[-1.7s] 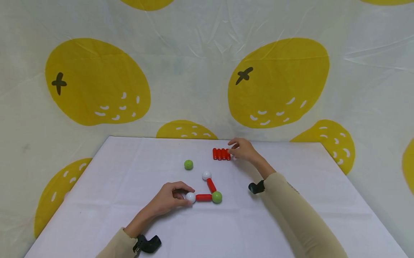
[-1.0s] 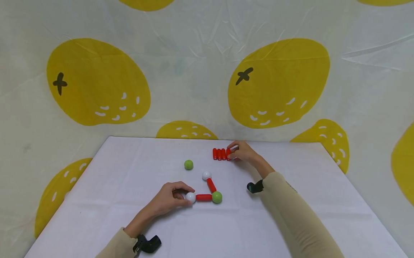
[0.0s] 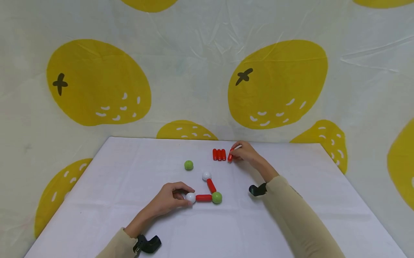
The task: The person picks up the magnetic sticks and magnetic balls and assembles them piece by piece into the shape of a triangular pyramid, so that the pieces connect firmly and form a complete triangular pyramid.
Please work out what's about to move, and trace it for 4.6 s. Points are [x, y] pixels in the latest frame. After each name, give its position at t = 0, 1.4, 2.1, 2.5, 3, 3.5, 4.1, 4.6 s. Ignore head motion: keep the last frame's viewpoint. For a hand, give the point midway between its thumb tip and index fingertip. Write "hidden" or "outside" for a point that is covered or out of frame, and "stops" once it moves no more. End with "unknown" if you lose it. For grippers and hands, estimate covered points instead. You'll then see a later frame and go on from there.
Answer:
red magnetic stick: [231, 156] [201, 180] [196, 185] stops
right hand: [235, 151] [203, 175] [199, 182] [202, 178] [214, 183] [213, 182] stops

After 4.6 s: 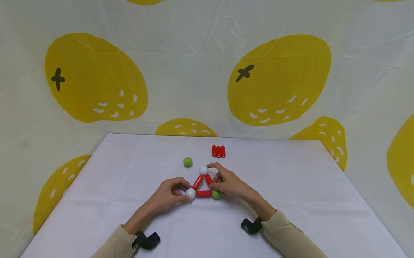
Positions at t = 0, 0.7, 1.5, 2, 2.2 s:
right hand: [211, 177] [212, 179] [214, 180] [222, 166] [227, 155]

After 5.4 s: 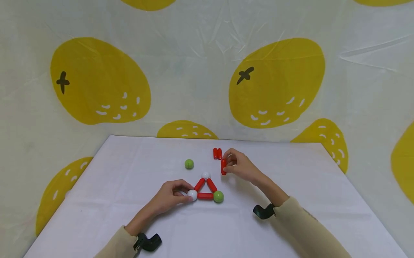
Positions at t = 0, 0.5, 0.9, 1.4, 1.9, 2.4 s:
red magnetic stick: [223, 167] [217, 183] [216, 185] stops
right hand: [228, 164] [220, 181] [219, 184] [218, 184] [220, 181] [227, 163]

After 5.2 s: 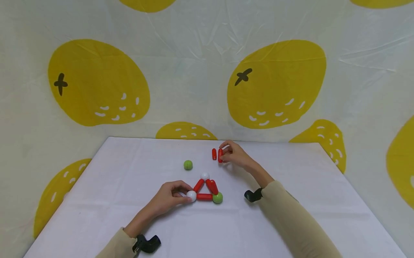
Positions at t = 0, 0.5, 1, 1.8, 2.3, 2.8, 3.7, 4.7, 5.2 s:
red magnetic stick: [220, 156] [214, 163] [207, 169] [205, 173] stops
right hand: [224, 153] [217, 161] [210, 169] [207, 175] [207, 176] [216, 162] [218, 151] stops

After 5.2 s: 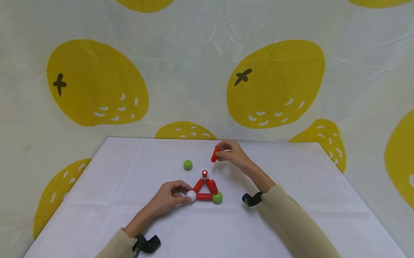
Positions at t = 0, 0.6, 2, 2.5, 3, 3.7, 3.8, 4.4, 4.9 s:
red magnetic stick: [215, 156] [203, 170] [195, 186] stops
green magnetic ball: [188, 165] [188, 165] [188, 165] [188, 165] [188, 165] [187, 165] [187, 165] [192, 164] [196, 161]
right hand: [220, 151] [208, 168] [201, 181] [207, 165] [199, 162] [191, 165] [191, 166] [194, 164] [199, 161]

